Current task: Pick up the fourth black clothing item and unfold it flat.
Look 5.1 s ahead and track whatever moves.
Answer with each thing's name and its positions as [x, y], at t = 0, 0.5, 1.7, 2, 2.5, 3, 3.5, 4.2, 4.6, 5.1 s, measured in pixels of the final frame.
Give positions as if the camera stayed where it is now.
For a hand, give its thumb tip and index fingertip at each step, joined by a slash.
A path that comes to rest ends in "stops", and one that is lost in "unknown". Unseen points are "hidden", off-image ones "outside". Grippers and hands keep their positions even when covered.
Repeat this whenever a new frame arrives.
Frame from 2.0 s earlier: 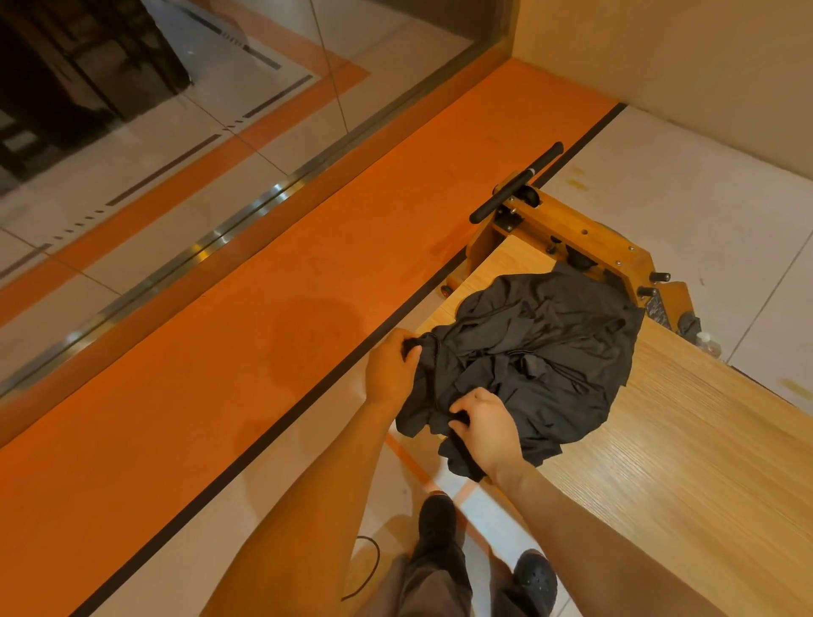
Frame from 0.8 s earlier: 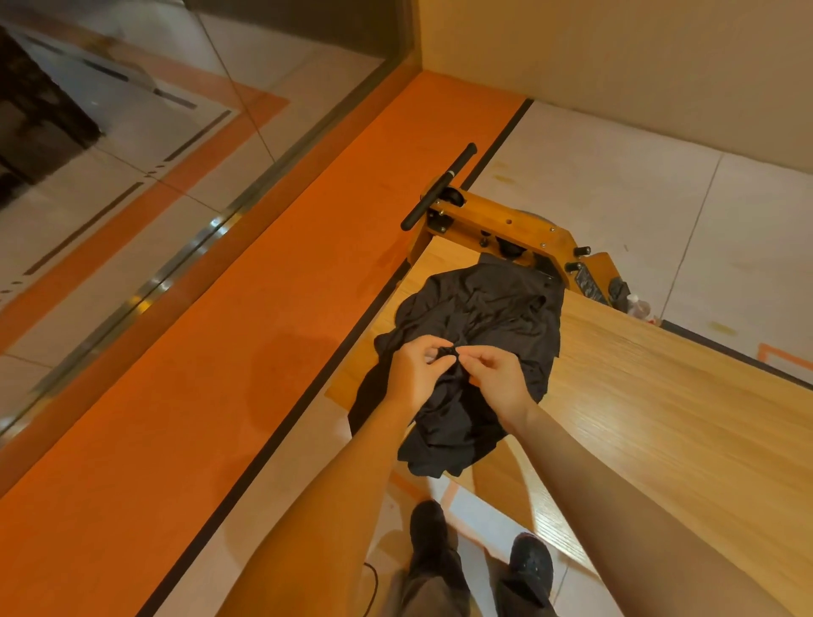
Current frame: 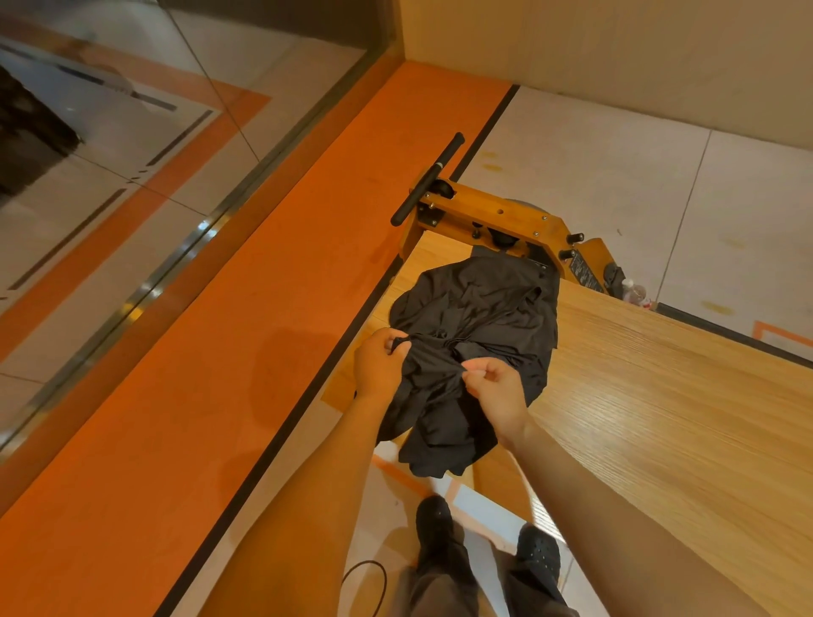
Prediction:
black sleeveless shirt: [455, 375] [451, 374] [463, 374] [460, 378] [457, 377] [461, 375] [478, 369] [469, 372] [466, 374] [483, 356]
left hand: [405, 342]/[405, 339] [395, 344]/[391, 340] [464, 367]/[460, 362] [448, 355]/[444, 351] [440, 353]/[436, 349] [429, 346]/[438, 340] [417, 318]/[438, 323] [427, 338]/[429, 329] [423, 307]/[417, 288] [399, 232]/[392, 198]
right hand: [468, 377]/[462, 370] [465, 368]/[476, 359] [475, 387]/[480, 372] [475, 382]/[476, 381] [484, 374]/[474, 371] [491, 364]/[485, 348] [567, 335]/[548, 319] [540, 380]/[535, 369] [538, 352]/[542, 337] [604, 270]/[609, 242]

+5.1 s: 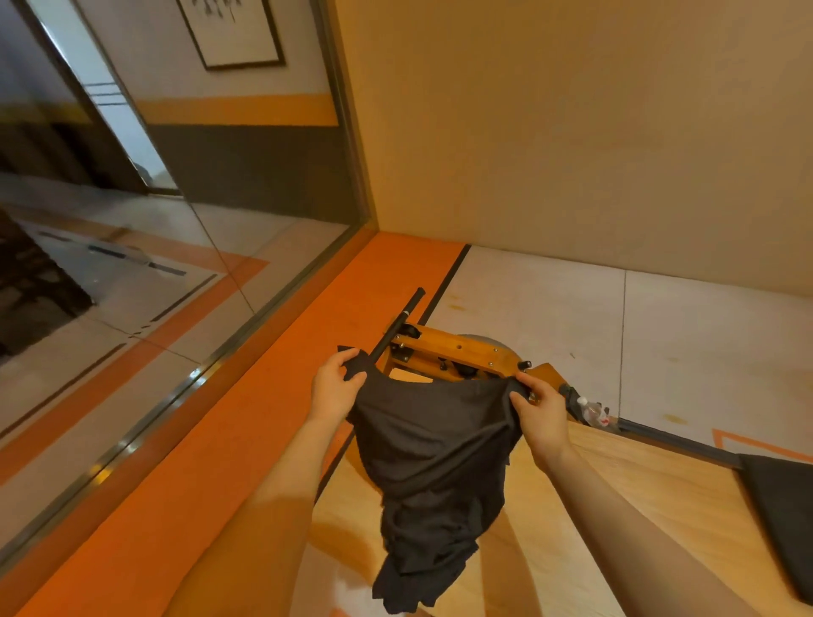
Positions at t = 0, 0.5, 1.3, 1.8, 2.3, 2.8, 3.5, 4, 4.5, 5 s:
black sleeveless shirt: [434, 471] [481, 404] [737, 380] [750, 303] [725, 295] [655, 448] [619, 503] [623, 508] [615, 496] [617, 517]
left hand: [363, 374]/[357, 350] [378, 290]/[365, 260] [626, 224]/[603, 189] [651, 154]/[628, 120] [610, 226]/[590, 201] [545, 395]/[529, 372] [524, 464]/[514, 452] [531, 445]/[521, 431] [566, 496]/[559, 461] [569, 539]/[541, 480]
right hand: [515, 392]/[517, 371] [636, 318]/[627, 292] outside outside outside [804, 491]/outside [735, 602]/[754, 587] [749, 570]/[766, 556] [672, 554]/[705, 535] [666, 586]/[706, 562]

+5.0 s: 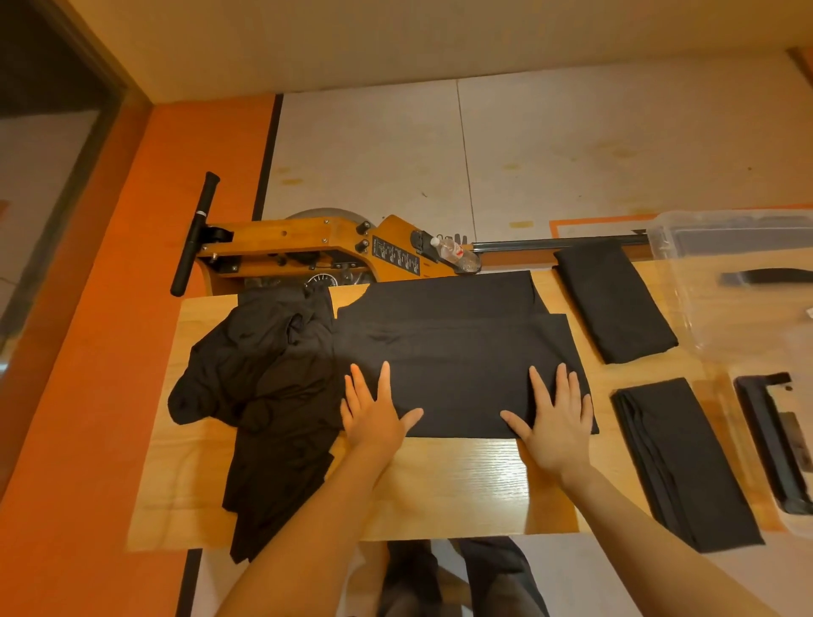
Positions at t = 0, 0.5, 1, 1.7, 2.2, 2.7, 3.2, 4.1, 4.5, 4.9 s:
black sleeveless shirt: [457, 363] [466, 392] [465, 396] [463, 398] [460, 393] [469, 394] [475, 396] [475, 406] stops
left hand: [419, 404]/[381, 359] [430, 462]/[388, 411] [446, 456]/[411, 398] [449, 455]/[415, 397] [474, 418]/[451, 366] [477, 421]/[456, 369] [442, 443]/[413, 395] [370, 429]/[357, 395] [353, 413]/[339, 383] [349, 424]/[334, 407]
right hand: [505, 406]/[535, 366] [521, 467]/[552, 422] [589, 405]/[605, 395] [510, 436]/[510, 430] [537, 428]/[556, 390] [537, 389]/[553, 356] [514, 470]/[527, 415] [510, 446]/[509, 444] [563, 410]/[562, 407] [582, 412]/[567, 403]

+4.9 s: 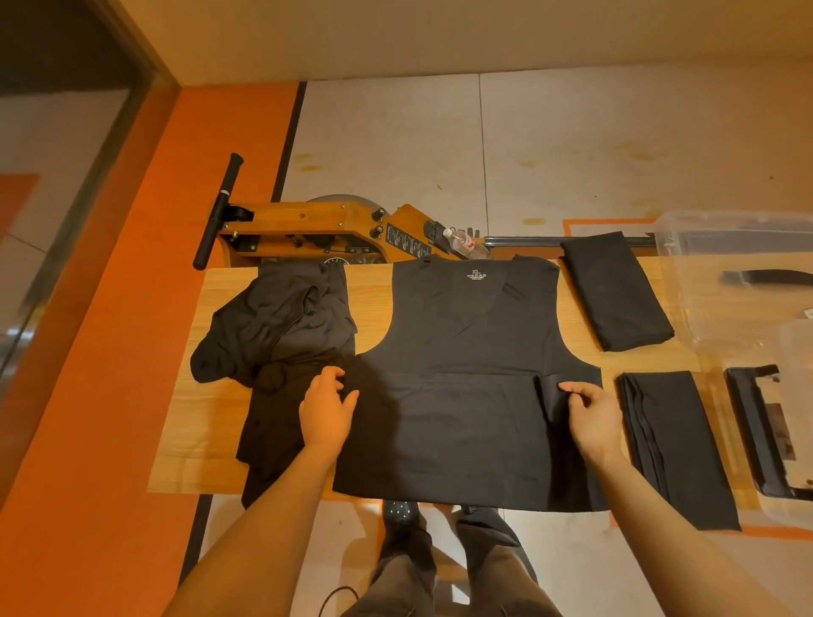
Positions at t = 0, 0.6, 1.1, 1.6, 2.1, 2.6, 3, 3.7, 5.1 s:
black sleeveless shirt: [473, 384] [472, 385] [475, 383] [472, 395] [467, 399] [472, 405] [472, 385] [472, 352] [475, 369]
left hand: [355, 392]/[343, 377] [351, 380]/[352, 379] [393, 405]/[372, 359] [389, 435]/[368, 384] [350, 426]/[355, 412] [342, 388]/[350, 377] [349, 315]/[353, 306] [364, 279]/[353, 259] [375, 440]/[354, 411]
right hand: [577, 395]/[563, 386] [536, 397]/[560, 373] [508, 417]/[549, 371] [508, 444]/[550, 395] [567, 421]/[579, 398] [581, 388]/[590, 373] [572, 323]/[588, 302] [536, 280]/[557, 245] [491, 427]/[506, 401]

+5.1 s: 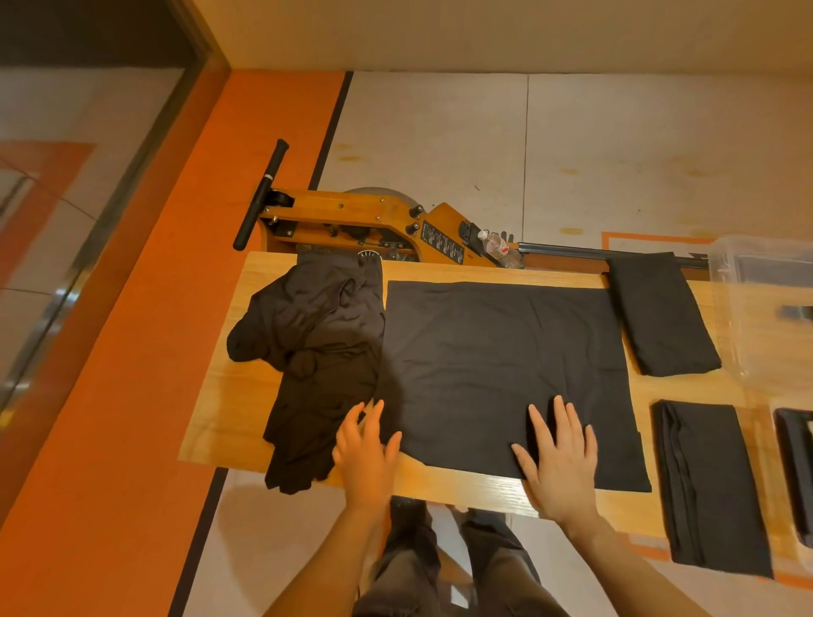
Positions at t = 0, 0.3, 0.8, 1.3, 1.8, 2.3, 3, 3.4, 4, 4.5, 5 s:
black sleeveless shirt: [506, 379] [506, 382] [503, 383] [506, 384] [503, 386] [498, 388] [502, 388] [502, 388] [502, 396] [505, 379] [499, 344]
left hand: [399, 438]/[381, 407] [384, 433]/[367, 417] [390, 434]/[378, 409] [388, 447]/[396, 427] [376, 456]/[385, 445] [376, 463]/[383, 446] [375, 453]/[376, 444] [372, 460]/[382, 446] [371, 454]/[394, 446] [386, 418]/[391, 404] [389, 344]/[394, 327]
right hand: [518, 439]/[534, 415] [552, 477]/[578, 448] [556, 490]/[583, 458] [556, 491]/[579, 464] [556, 494]/[581, 460] [571, 497]/[591, 467] [630, 487]/[629, 481] [634, 485]/[632, 481] [633, 482]/[612, 471] [631, 442]/[624, 427] [604, 371]/[596, 345]

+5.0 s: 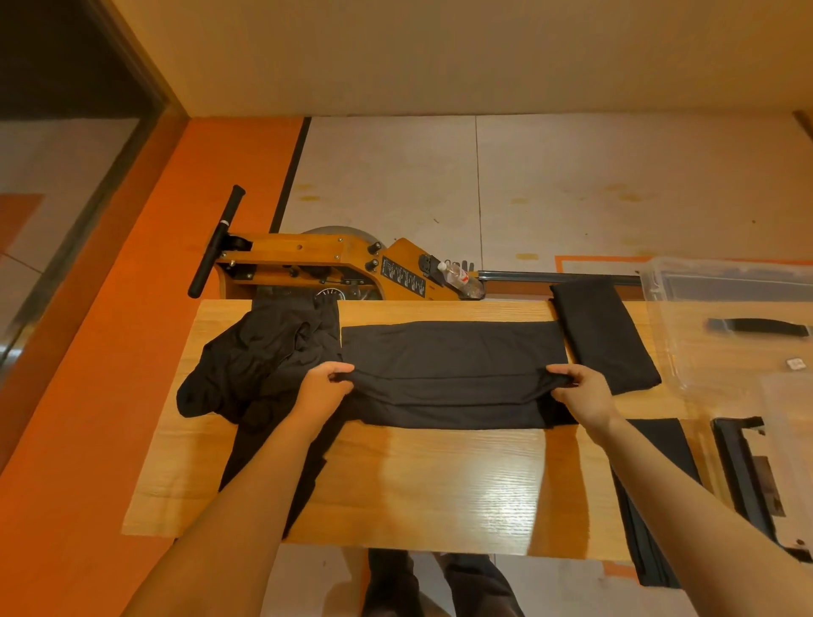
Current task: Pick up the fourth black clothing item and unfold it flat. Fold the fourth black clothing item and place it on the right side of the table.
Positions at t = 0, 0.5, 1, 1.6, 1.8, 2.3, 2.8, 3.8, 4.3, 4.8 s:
black sleeveless shirt: [455, 375] [454, 374] [457, 373] [454, 373] [453, 372] [456, 364] [455, 366] [462, 368] [471, 372] [476, 375]
left hand: [346, 385]/[351, 367] [349, 375]/[351, 365] [349, 356]/[349, 353] [356, 364]/[360, 357] [377, 360]/[382, 353] [452, 391]/[443, 371] [461, 395]/[461, 387] [426, 370]/[440, 363] [460, 367]/[455, 364] [456, 370]/[452, 365]
right hand: [556, 394]/[547, 369] [555, 368]/[555, 358] [559, 351]/[566, 343] [557, 358]/[551, 348] [532, 363]/[527, 352] [480, 388]/[485, 376] [474, 392]/[473, 384] [486, 405]/[472, 397] [503, 412]/[497, 404] [523, 410]/[523, 402]

